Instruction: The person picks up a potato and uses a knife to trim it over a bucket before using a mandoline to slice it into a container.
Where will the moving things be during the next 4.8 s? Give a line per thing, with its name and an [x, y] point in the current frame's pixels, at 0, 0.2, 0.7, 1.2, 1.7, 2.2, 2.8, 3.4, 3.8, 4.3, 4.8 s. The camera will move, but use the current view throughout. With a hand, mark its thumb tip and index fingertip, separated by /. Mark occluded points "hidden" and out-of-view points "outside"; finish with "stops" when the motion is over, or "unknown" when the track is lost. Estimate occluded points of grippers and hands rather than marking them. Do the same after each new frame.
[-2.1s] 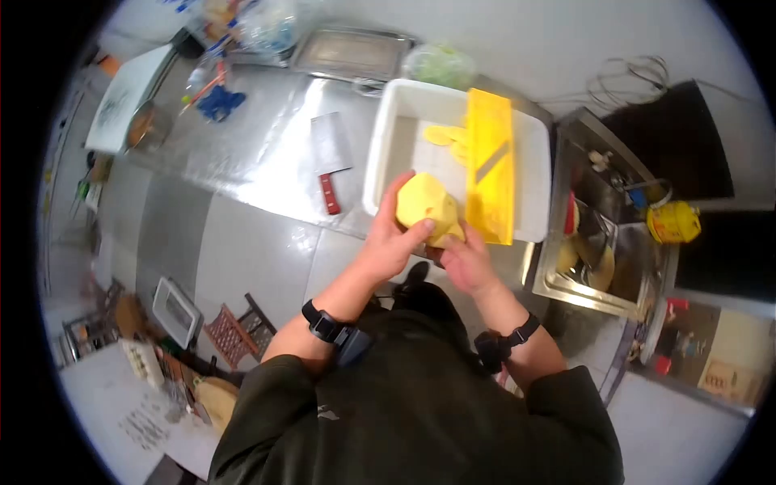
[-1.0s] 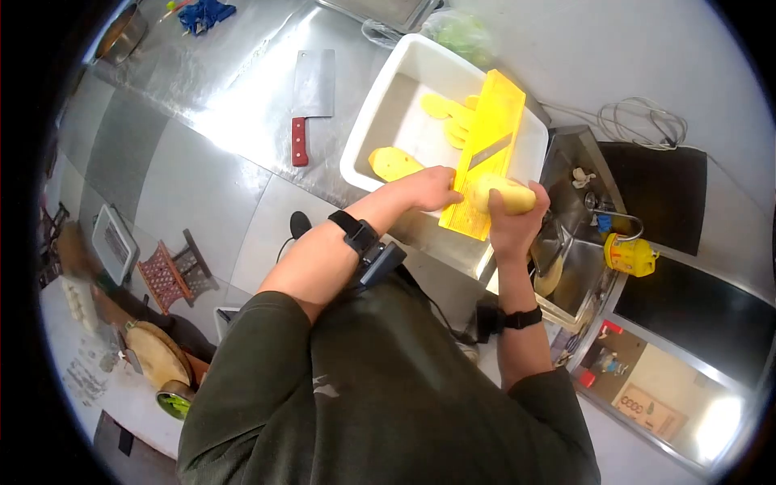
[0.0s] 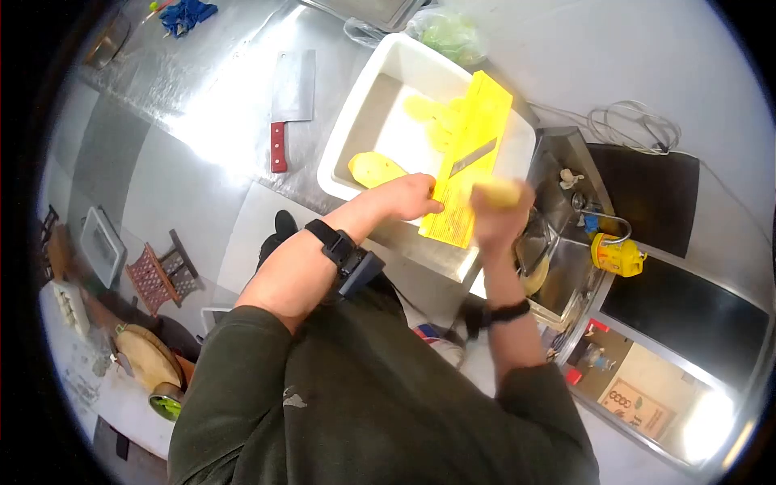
peeled yellow potato: [492, 192] [512, 126] [515, 128] [512, 126] [511, 123] [514, 120] [502, 148] [485, 199] [505, 143] [507, 136] [506, 136]
right hand: [478, 184]/[512, 174] [501, 116]/[535, 113] [500, 120]/[536, 117] [499, 118]/[531, 115] [499, 113]/[529, 112] [504, 113]/[528, 118] [494, 137]/[514, 138] [472, 191]/[494, 189] [496, 129]/[514, 131] [499, 122]/[515, 125] [500, 123]/[515, 124]

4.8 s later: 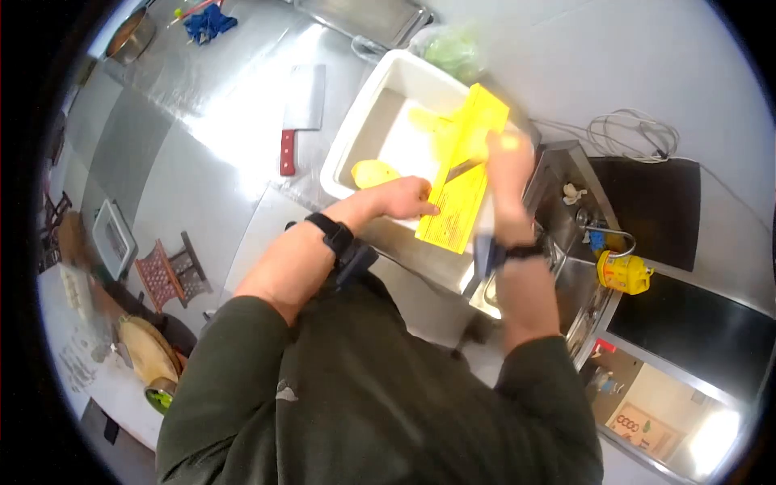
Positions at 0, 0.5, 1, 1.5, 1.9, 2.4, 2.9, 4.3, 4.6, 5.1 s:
peeled yellow potato: [498, 143] [501, 141] [497, 139] [500, 143] [500, 141] [496, 152] [492, 150] [464, 211] [491, 149] [497, 140]
right hand: [491, 131]/[507, 132] [494, 127]/[509, 131] [489, 126]/[503, 129] [493, 130]/[507, 132] [489, 129]/[505, 131] [486, 138]/[502, 142] [482, 137]/[498, 140] [457, 191]/[477, 190] [484, 138]/[495, 140] [488, 129]/[497, 133]

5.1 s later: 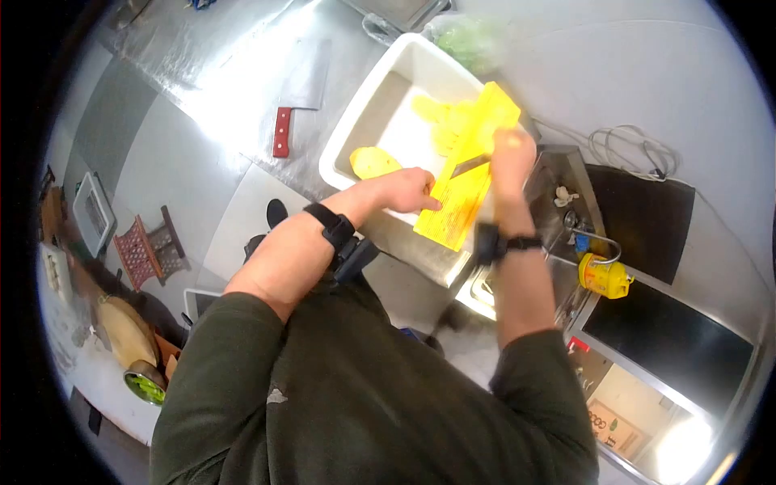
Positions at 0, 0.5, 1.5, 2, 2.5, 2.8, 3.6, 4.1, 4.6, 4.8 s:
peeled yellow potato: [506, 141] [509, 136] [459, 201] [465, 189] [477, 173] [493, 143] [491, 150] [486, 159] [475, 175] [502, 115]
right hand: [499, 129]/[506, 133] [503, 123]/[510, 128] [449, 211]/[471, 203] [453, 178]/[479, 189] [462, 168]/[483, 171] [481, 135]/[501, 147] [474, 143]/[494, 147] [474, 148]/[492, 154] [466, 169]/[482, 169] [496, 109]/[507, 119]

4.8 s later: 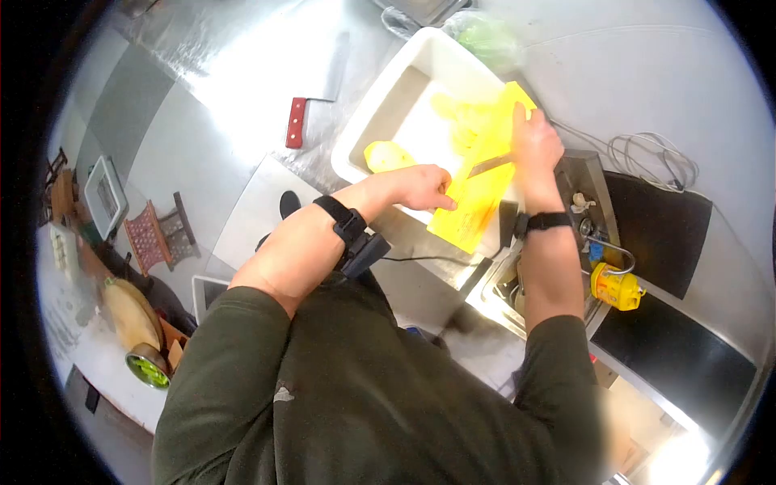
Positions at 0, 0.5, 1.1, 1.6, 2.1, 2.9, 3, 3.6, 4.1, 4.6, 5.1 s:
peeled yellow potato: [523, 115] [524, 113] hidden hidden hidden [481, 201] [482, 197] [490, 177] [493, 173] [485, 176] [486, 174]
right hand: [516, 109]/[527, 120] [522, 108]/[529, 123] [503, 134]/[515, 147] [507, 134]/[516, 148] [511, 121]/[522, 135] [480, 209]/[488, 190] [481, 204]/[490, 184] [493, 186]/[502, 169] [499, 179]/[506, 163] [494, 181]/[500, 166] [495, 179]/[499, 168]

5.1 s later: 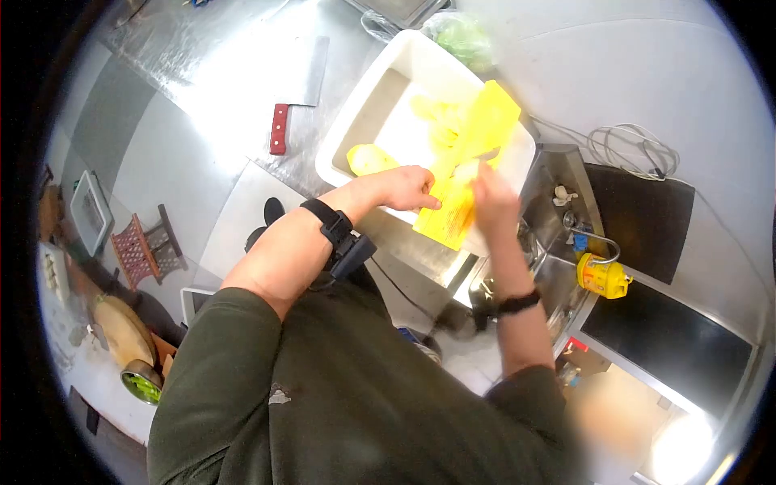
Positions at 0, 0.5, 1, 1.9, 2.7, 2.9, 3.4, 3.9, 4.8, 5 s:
peeled yellow potato: [468, 172] [470, 165] [471, 165] [465, 177] [491, 132] [489, 137] [513, 150] [440, 322] hidden hidden
peeled yellow potato with dark spots: [372, 161] [372, 161] [372, 161] [372, 161] [372, 161] [372, 161] [372, 161] [389, 172] [392, 162] [413, 159]
left hand: [438, 204]/[424, 195] [437, 205]/[424, 196] [436, 205]/[423, 195] [438, 207]/[424, 198] [439, 204]/[426, 194] [439, 204]/[427, 194] [438, 206]/[425, 194] [386, 168]/[391, 147] [380, 178]/[376, 134] [416, 170]/[395, 145]
right hand: [477, 176]/[480, 165] [479, 169]/[484, 154] [481, 165]/[481, 161] [475, 188]/[474, 191] [499, 131]/[506, 126] [489, 143]/[500, 133] [525, 156]/[516, 144] [447, 328]/[444, 317] [484, 300]/[477, 293] [487, 271]/[501, 261]

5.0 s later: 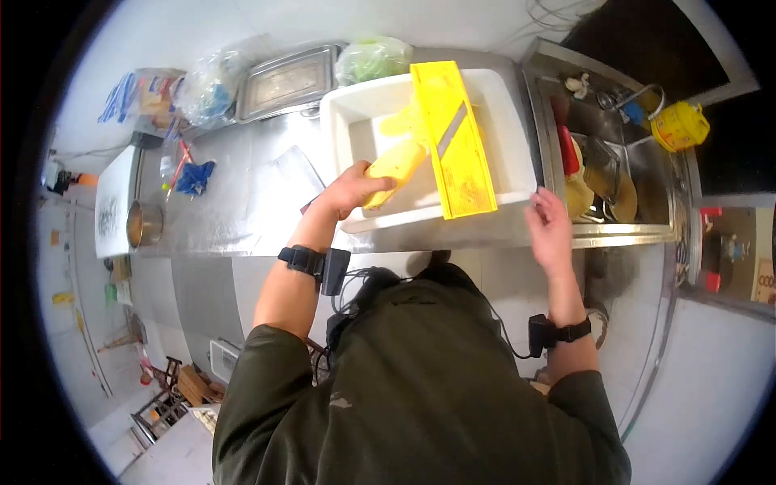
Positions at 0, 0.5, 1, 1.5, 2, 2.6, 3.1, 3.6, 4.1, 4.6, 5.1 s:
peeled yellow potato with dark spots: [392, 173] [318, 204] [235, 299] [262, 303] [531, 317] [633, 341] [635, 354] [633, 362] [633, 354] [637, 359] [634, 361]
cleaver with red handle: [302, 182] [302, 182] [302, 182] [287, 189] [594, 292] [634, 357] [635, 368] [613, 365] [621, 371] [630, 380] [631, 383]
left hand: [395, 179]/[381, 174] [264, 194]/[318, 191] [227, 299]/[236, 279] [255, 305]/[256, 283] [532, 345]/[525, 293] [627, 352]/[632, 336] [632, 362]/[635, 350] [632, 368]/[633, 356] [630, 360]/[635, 346] [632, 363]/[643, 351] [629, 368]/[638, 352]
right hand: [526, 207]/[536, 189] [352, 210]/[326, 172] [274, 250]/[282, 223] [280, 220]/[286, 199] [589, 311]/[593, 299] [625, 379]/[631, 375] [628, 385]/[632, 382] [607, 380]/[606, 380] [615, 387]/[619, 382] [624, 396]/[630, 389] [626, 399]/[632, 391]

